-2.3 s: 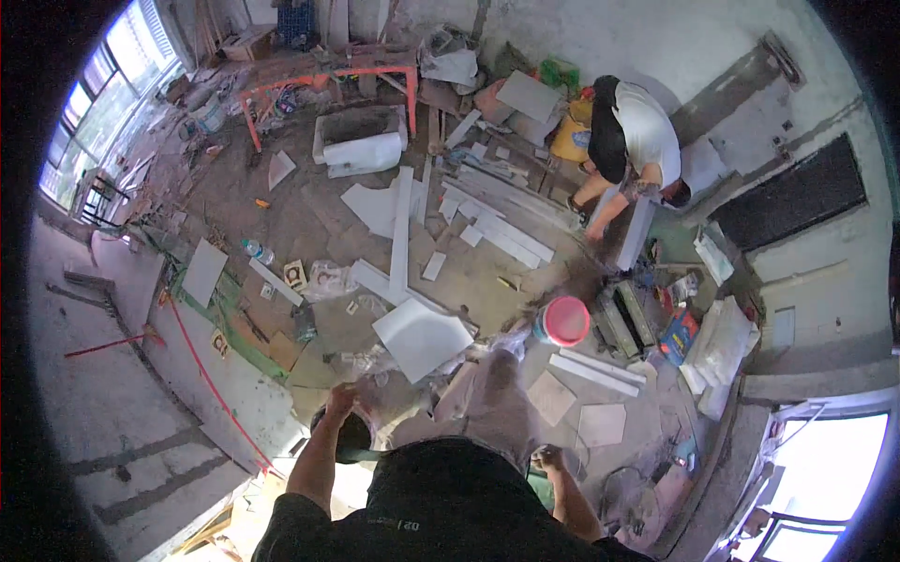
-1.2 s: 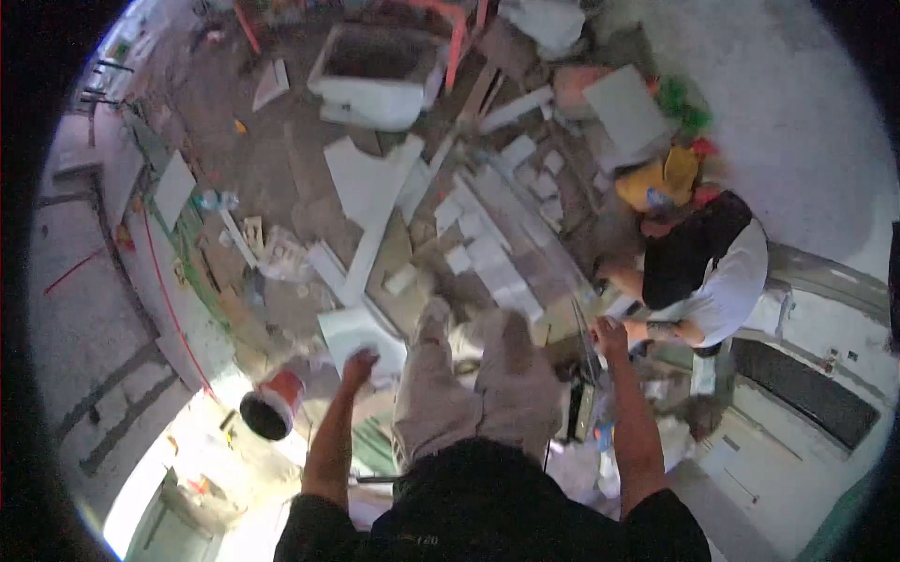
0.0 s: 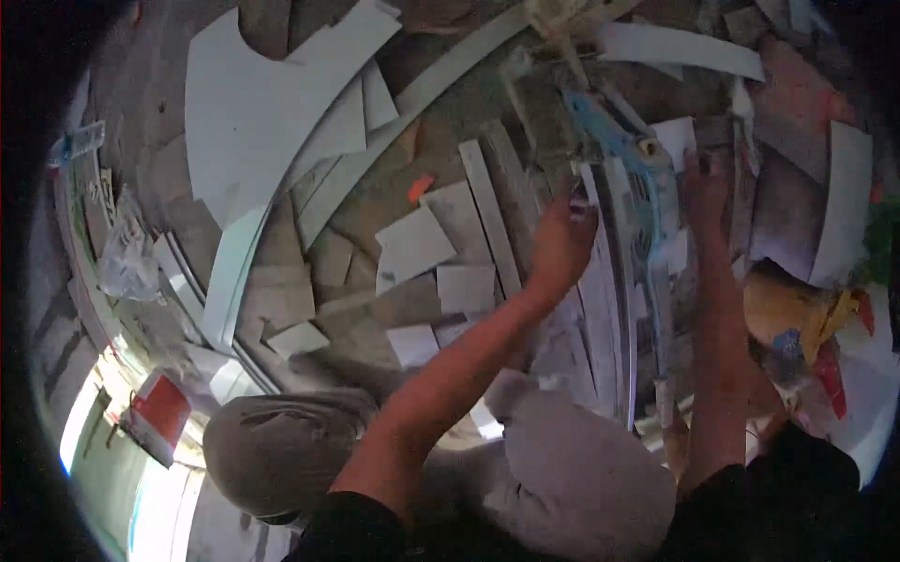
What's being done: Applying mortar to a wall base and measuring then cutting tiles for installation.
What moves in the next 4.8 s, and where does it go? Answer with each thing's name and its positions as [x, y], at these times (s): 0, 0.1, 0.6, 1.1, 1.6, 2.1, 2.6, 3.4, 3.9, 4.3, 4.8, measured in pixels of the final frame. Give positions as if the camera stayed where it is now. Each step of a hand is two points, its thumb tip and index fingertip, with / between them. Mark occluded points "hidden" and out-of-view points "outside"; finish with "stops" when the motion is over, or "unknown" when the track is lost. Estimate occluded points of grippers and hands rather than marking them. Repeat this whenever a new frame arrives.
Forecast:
white rectangular tile: [675, 143] [674, 142] [538, 193] [546, 172] [524, 184] [541, 172] [533, 172] [527, 171] [554, 168] [566, 187] [561, 191]
blue tile cutter handle: [650, 204] [650, 204] [650, 204] [650, 204] [650, 204] [650, 204] [650, 204] [650, 204] [650, 204] [650, 204] [658, 227]
left hand: [593, 214]/[584, 200] [593, 208]/[584, 195] [526, 230]/[493, 200] [496, 237]/[494, 182] [466, 254]/[463, 205] [494, 241]/[486, 193] [492, 241]/[482, 193] [486, 249]/[474, 198] [504, 238]/[486, 182] [528, 223]/[522, 163] [538, 223]/[529, 157]
right hand: [693, 152]/[710, 144] [689, 154]/[703, 143] [638, 179]/[644, 173] [639, 217]/[652, 194] [644, 179]/[664, 152] [655, 227]/[673, 208] [647, 231]/[666, 213] [644, 229]/[663, 214] [656, 241]/[673, 223] [639, 352]/[652, 305] [667, 376]/[695, 327]

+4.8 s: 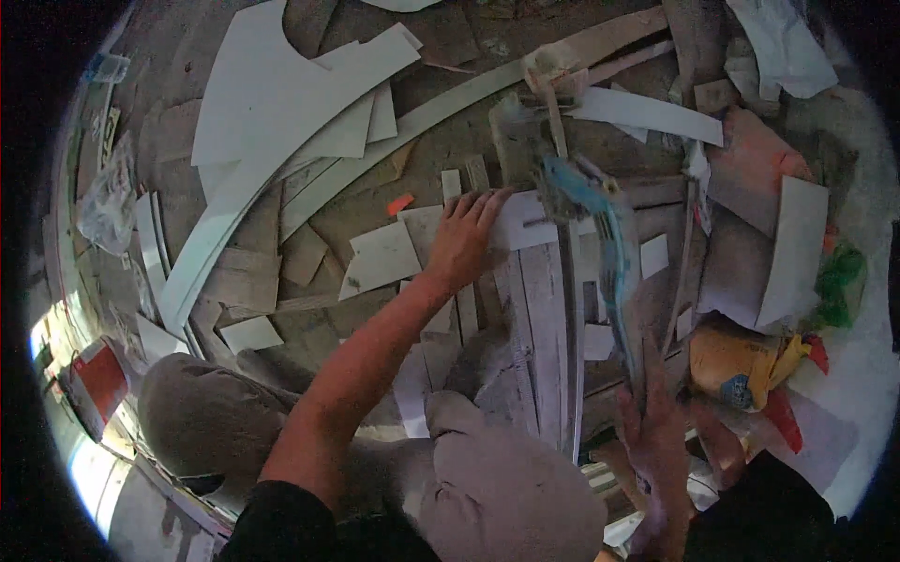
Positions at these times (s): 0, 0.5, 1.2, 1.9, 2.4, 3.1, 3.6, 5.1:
blue tile cutter handle: [613, 246] [609, 357] [607, 323] [605, 323] [608, 322] [615, 259] [609, 259] [609, 241]
left hand: [503, 254]/[504, 190] [498, 255]/[508, 190] [493, 254]/[506, 197] [496, 254]/[505, 202] [498, 254]/[506, 208] [494, 245]/[504, 199] stops
right hand: [620, 392]/[646, 350] [598, 451]/[622, 421] [595, 437]/[620, 402] [594, 434]/[616, 403] [591, 441]/[610, 410] [601, 382]/[627, 341] [592, 378]/[614, 344] [594, 353]/[609, 341]

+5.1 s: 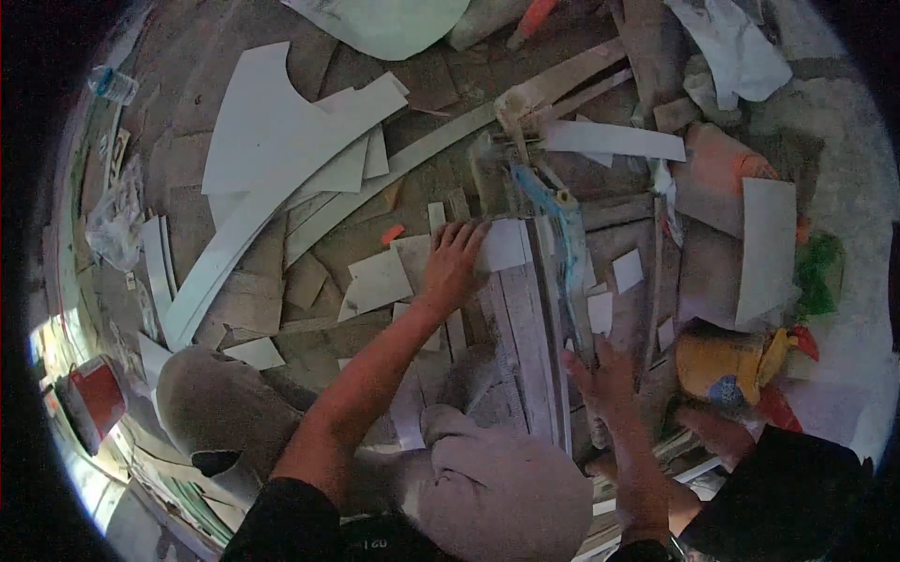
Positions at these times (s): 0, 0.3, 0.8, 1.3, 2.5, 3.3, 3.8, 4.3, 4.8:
white rectangular tile: [503, 244] [504, 245] [509, 246] [493, 247] [539, 236] [542, 233] [541, 237] [530, 243] [539, 233]
white square tile offcut: hidden [582, 268] [561, 234] [593, 285] [605, 280] stops
left hand: [480, 277]/[486, 224] [478, 276]/[486, 226] [474, 273]/[482, 227] [458, 280]/[453, 223] [441, 257]/[436, 248] [438, 261]/[445, 260] [506, 241]/[499, 243] [508, 245]/[502, 246] [426, 247]/[433, 245]
right hand: [573, 356]/[588, 347] [591, 281]/[593, 277] [580, 248]/[578, 247] [618, 298]/[609, 296] [539, 263]/[538, 264] [557, 256]/[556, 257] [566, 256]/[565, 255] [566, 254]/[567, 252] [556, 256]/[551, 261]

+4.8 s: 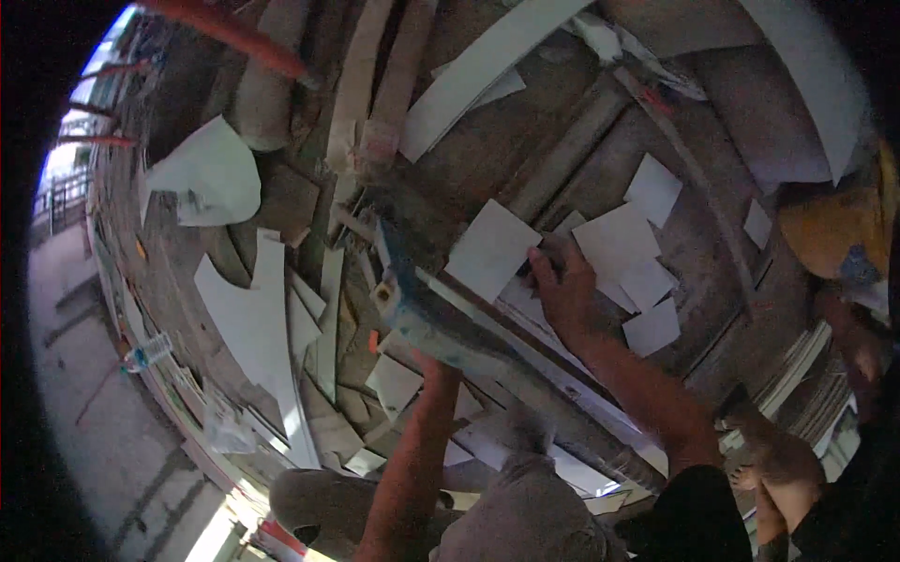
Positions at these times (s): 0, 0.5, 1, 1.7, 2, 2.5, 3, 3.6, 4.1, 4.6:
white rectangular tile: [491, 251] [490, 252] [474, 257] [386, 356] [391, 350] [385, 336] [385, 325] [416, 357] [416, 357] [551, 278]
blue tile cutter handle: [443, 334] [443, 334] [443, 334] [441, 324] [504, 370] [576, 351] [600, 350] [472, 340] [459, 349] [435, 349]
left hand: [422, 318]/[432, 305] [428, 334]/[443, 321] [443, 310]/[452, 305] [445, 298]/[452, 290] [458, 289]/[461, 278] [463, 282]/[464, 275] [465, 278]/[461, 274] [366, 295]/[372, 290] [362, 295]/[374, 289] [372, 309]/[384, 308]
right hand: [539, 252]/[545, 253] [532, 260]/[540, 257] [545, 257]/[549, 253] [578, 403]/[587, 331] [630, 430]/[633, 374] [656, 430]/[681, 388] [670, 435]/[685, 420] [593, 393]/[597, 335] [573, 390]/[587, 340] [566, 263]/[580, 231]

